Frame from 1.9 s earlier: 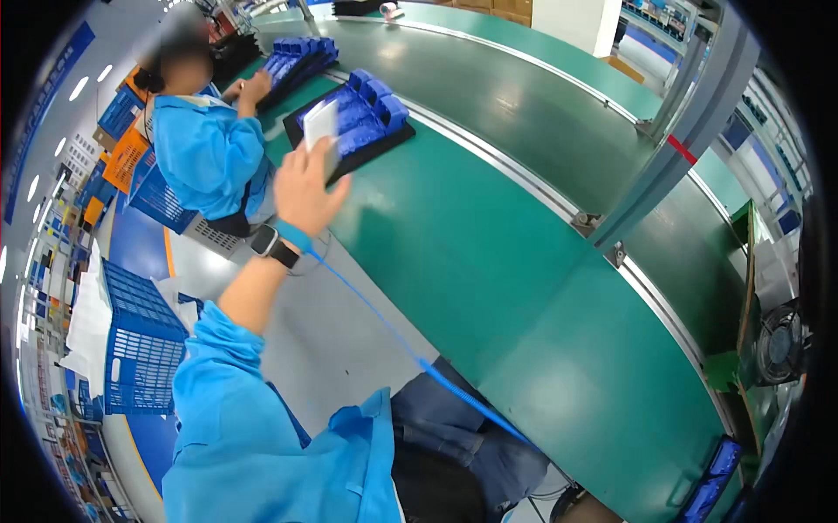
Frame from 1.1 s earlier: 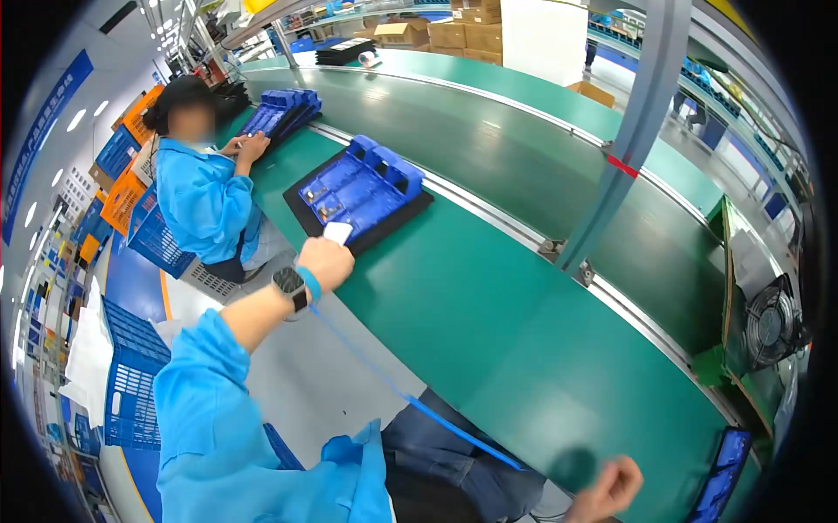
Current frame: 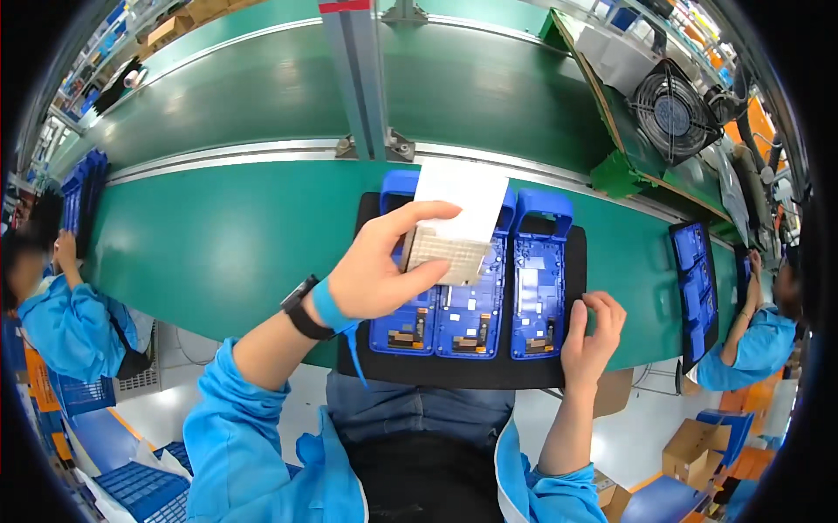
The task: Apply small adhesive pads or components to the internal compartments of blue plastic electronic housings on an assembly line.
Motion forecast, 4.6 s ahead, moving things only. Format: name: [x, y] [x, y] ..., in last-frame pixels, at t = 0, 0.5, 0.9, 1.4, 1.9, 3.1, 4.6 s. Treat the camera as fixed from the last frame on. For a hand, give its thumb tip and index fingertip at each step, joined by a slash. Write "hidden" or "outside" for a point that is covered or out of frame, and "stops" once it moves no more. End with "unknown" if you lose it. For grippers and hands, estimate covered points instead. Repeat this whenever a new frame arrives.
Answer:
white backing sheet of grey adhesive pads: [457, 220] [482, 251] [489, 249] [475, 253] [455, 223] [455, 235] [456, 235]
left hand: [441, 271]/[454, 213] [461, 296]/[483, 240] [464, 303]/[492, 239] [462, 302]/[481, 225] [451, 259]/[447, 184] [462, 258]/[449, 185] [463, 260]/[451, 188]
right hand: [577, 305]/[583, 297] [539, 309]/[546, 295] [470, 280]/[471, 273] [480, 282]/[483, 280] [538, 312]/[536, 310] [534, 313]/[529, 308] [542, 317]/[538, 312]

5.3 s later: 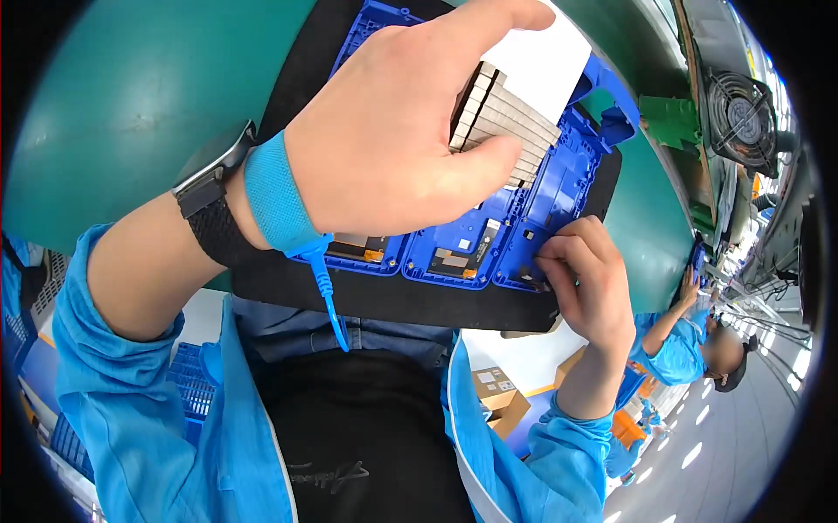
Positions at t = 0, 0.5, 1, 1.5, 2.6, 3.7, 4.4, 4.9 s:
white backing sheet of grey adhesive pads: [519, 94] [524, 89] [548, 103] [556, 63] [563, 74] [531, 12] [563, 85] [582, 1]
left hand: [531, 138]/[528, 15] [533, 126]/[533, 10] [497, 168]/[572, 67] [526, 172]/[574, 96] [520, 139]/[546, 19] [504, 71]/outside [491, 134]/[575, 27] [496, 117]/[586, 9]
right hand: [546, 259]/[549, 255] [551, 253]/[553, 248] [543, 150]/[560, 133] [550, 129]/[542, 111] [611, 143]/[614, 148] unknown

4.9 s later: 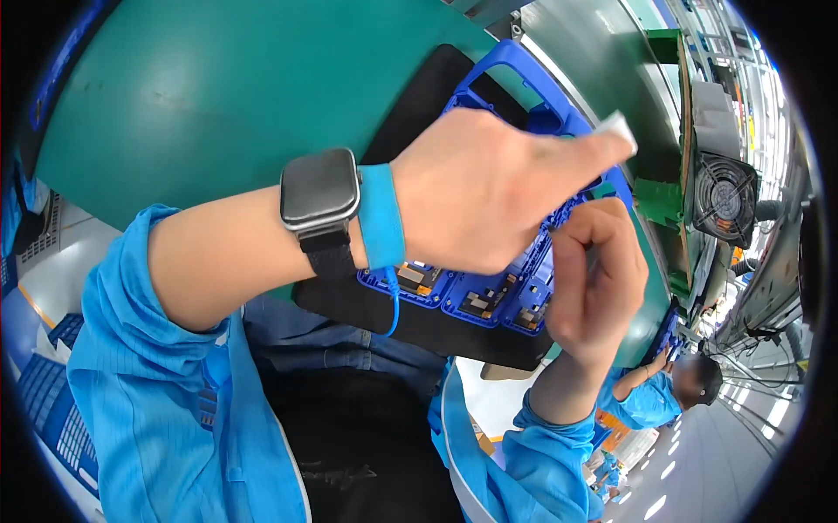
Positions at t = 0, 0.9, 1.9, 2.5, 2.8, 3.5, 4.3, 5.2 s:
white backing sheet of grey adhesive pads: [613, 135] [591, 121] [582, 179] [598, 121] [572, 39] [579, 24] [583, 31] [580, 41]
left hand: [533, 203]/[614, 143] [554, 157]/[600, 85] [540, 197]/[620, 133] [545, 148]/[619, 74] [552, 52]/outside [562, 32]/outside [575, 35]/outside [555, 47]/outside
right hand: [553, 235]/[562, 236] [499, 274]/[502, 267] [582, 224]/[589, 222] [624, 206]/[614, 205] [463, 247]/[462, 243] [450, 229]/[446, 223] [443, 233]/[444, 229] [457, 264]/[457, 261]

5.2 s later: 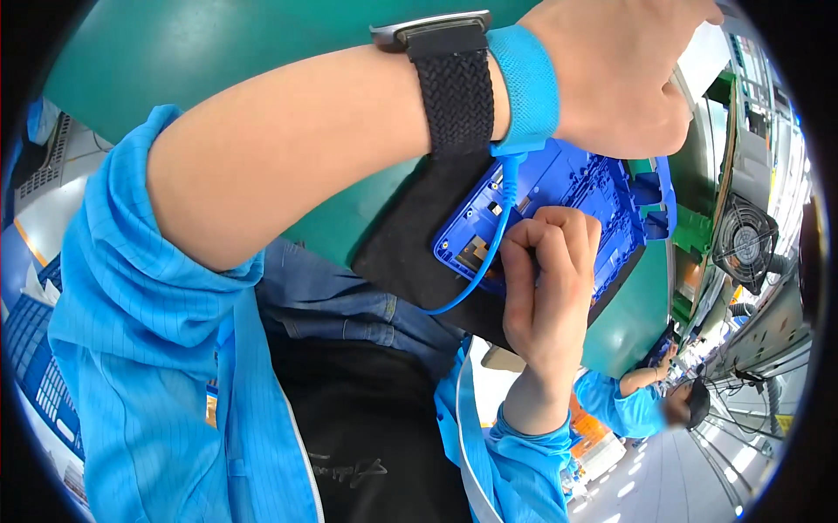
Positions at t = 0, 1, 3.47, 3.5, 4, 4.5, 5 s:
white backing sheet of grey adhesive pads: [699, 63] [559, 174] [340, 248] [362, 257] [593, 156] [634, 155] [649, 192]
black foam tray with three blue housings: hidden hidden [257, 62] [264, 68] [566, 232] [560, 220] [534, 235]
left hand: [682, 59]/[702, 2] [530, 192]/[574, 104] [358, 334]/[336, 287] [380, 344]/[359, 301] [512, 236]/[594, 176] [601, 184]/[638, 152] [621, 203]/[678, 196]
right hand: [514, 242]/[517, 239] [376, 333]/[387, 330] [464, 171]/[439, 122] [471, 174]/[451, 129] [598, 290]/[613, 269] [596, 279]/[612, 263] [618, 285]/[615, 269]

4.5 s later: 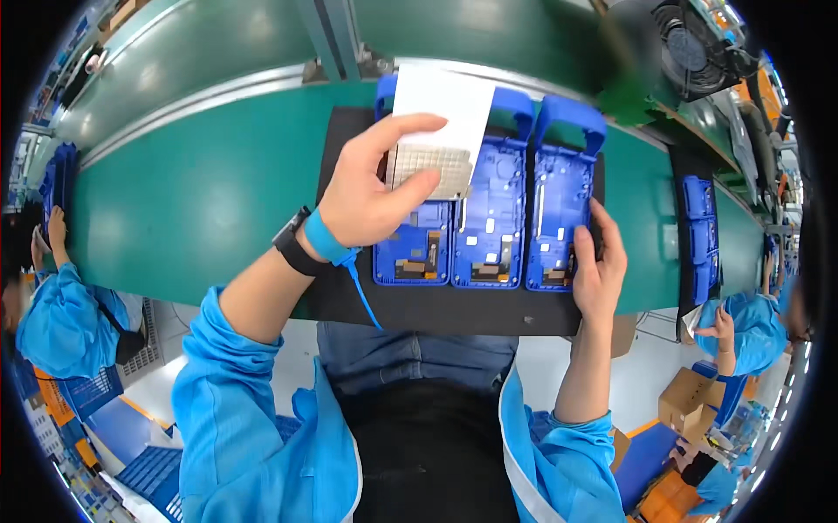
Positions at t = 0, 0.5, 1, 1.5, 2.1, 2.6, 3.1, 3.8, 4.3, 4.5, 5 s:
white backing sheet of grey adhesive pads: [439, 133] [445, 151] [439, 155] [444, 162] [435, 167] [433, 165] [433, 166] [444, 162] [432, 166] stops
black foam tray with three blue housings: [471, 216] [478, 238] [459, 240] stops
small grey adhesive pad: [529, 319] [529, 319] [529, 319] [532, 318] [538, 322] [549, 312] [555, 248] stops
left hand: [434, 177]/[443, 127] [442, 177]/[463, 127] [433, 180]/[452, 132] [436, 181]/[457, 136] [435, 183]/[450, 138] [437, 183]/[450, 139] [435, 181]/[449, 137] stops
right hand: [580, 231]/[589, 204] [603, 219]/[599, 207] [569, 299]/[571, 292] [544, 324]/[544, 312] [547, 329]/[547, 318] [558, 317]/[560, 311] [565, 254]/[564, 245] stops

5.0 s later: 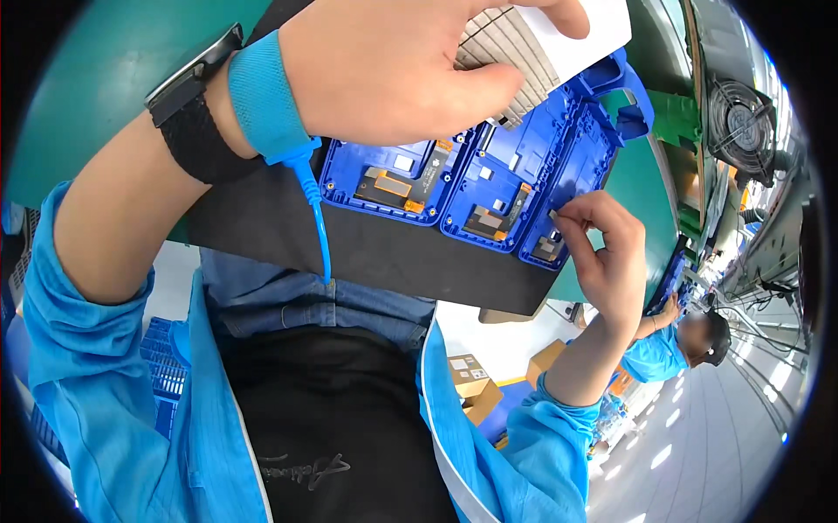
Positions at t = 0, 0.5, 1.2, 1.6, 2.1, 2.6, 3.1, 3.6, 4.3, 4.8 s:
white backing sheet of grey adhesive pads: [540, 50] [539, 51] [538, 54] [537, 48] [546, 47] [557, 38] [561, 58] [548, 69] outside outside
left hand: [527, 67]/[612, 33] [527, 69]/[615, 38] [480, 55]/[544, 16] [483, 55]/[542, 15] [522, 66]/[607, 29] [491, 71]/[572, 40] [485, 100]/[581, 67] [490, 86]/[558, 51] [511, 4]/outside [511, 3]/outside
right hand: [564, 221]/[567, 217] [577, 225]/[578, 222] [571, 241]/[573, 238] [570, 240]/[570, 235] [528, 270]/[559, 212] [557, 245]/[576, 209] [555, 127]/[567, 120] [544, 134]/[554, 132] [517, 183]/[516, 176] [511, 182]/[512, 175]

